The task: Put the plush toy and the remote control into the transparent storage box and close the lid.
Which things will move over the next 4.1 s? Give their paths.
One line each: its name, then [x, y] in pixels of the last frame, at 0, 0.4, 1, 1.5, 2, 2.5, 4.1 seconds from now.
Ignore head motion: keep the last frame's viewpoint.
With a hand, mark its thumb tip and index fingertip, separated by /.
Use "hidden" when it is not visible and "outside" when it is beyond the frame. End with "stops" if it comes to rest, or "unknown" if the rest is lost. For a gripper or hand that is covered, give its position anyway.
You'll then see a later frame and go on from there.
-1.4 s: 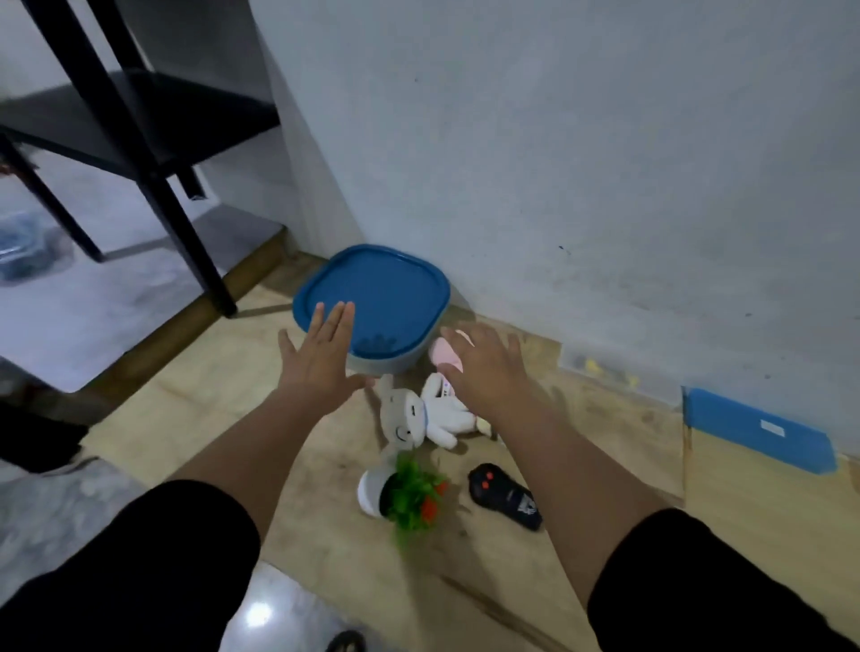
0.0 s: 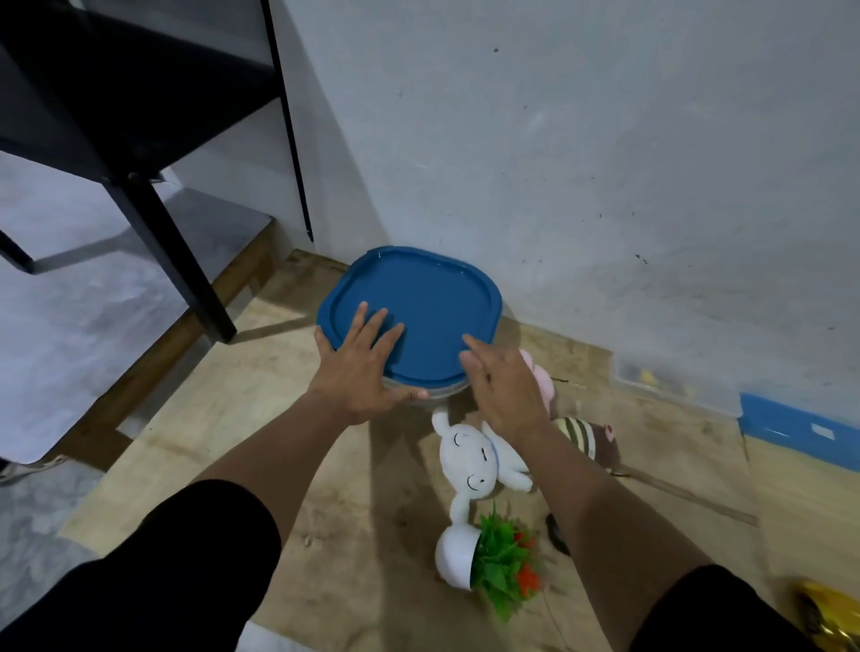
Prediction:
blue plastic lid: [410, 315] [416, 317] [363, 335] [276, 513] [292, 496] [298, 489] [298, 489]
white plush toy: [481, 460] [481, 460] [481, 460] [481, 460] [481, 460] [496, 457] [395, 311]
pink plush toy: [540, 383] [540, 383] [540, 383] [540, 383] [540, 383] [518, 382] [441, 286]
brown striped plush toy: [589, 442] [589, 442] [589, 442] [589, 442] [589, 442] [565, 459] hidden
left hand: [429, 388]/[398, 318] [421, 376]/[388, 314] [359, 436]/[322, 346] outside/[238, 526] [307, 506]/[289, 477] [492, 478]/[485, 419] [387, 314]/[394, 290]
right hand: [462, 353]/[468, 334] [476, 342]/[493, 307] [413, 385]/[431, 335] [314, 562]/[334, 500] [408, 451]/[408, 412] [493, 421]/[522, 366] [408, 332]/[413, 292]

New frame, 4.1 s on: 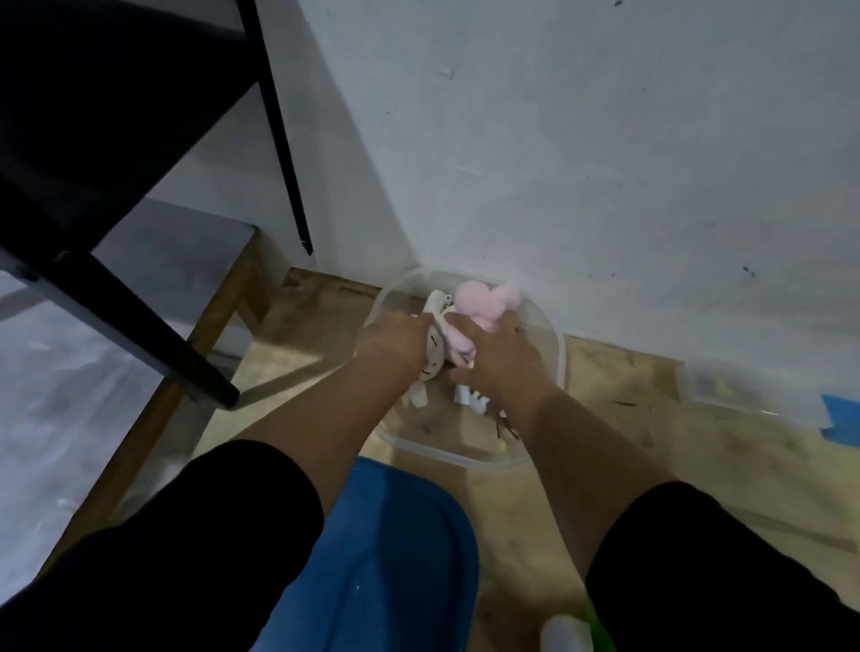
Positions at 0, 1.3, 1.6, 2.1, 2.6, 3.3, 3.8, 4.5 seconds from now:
blue plastic lid: [370, 571] [370, 571] [370, 571] [370, 571] [370, 571] [370, 571] [356, 595] [397, 507]
pink plush toy: [484, 307] [504, 334] stops
small potted artificial plant: [578, 635] [599, 648] [588, 551] [440, 354] [435, 378] [422, 412] [422, 412] hidden
black remote control: hidden [679, 614] [678, 552] [522, 374] [496, 359] [521, 400] stops
left hand: [425, 350]/[425, 314] outside/[653, 626] [600, 615]/[624, 521] [450, 394]/[438, 316] [456, 403]/[450, 341] [402, 576]/[383, 473] outside/[306, 565] [341, 622]/[307, 468]
right hand: [453, 370]/[452, 317] [699, 639]/[656, 567] [688, 587]/[673, 504] [513, 403]/[533, 345] [481, 372]/[508, 342] [472, 534]/[495, 466] outside/[443, 572] [444, 564]/[505, 487]

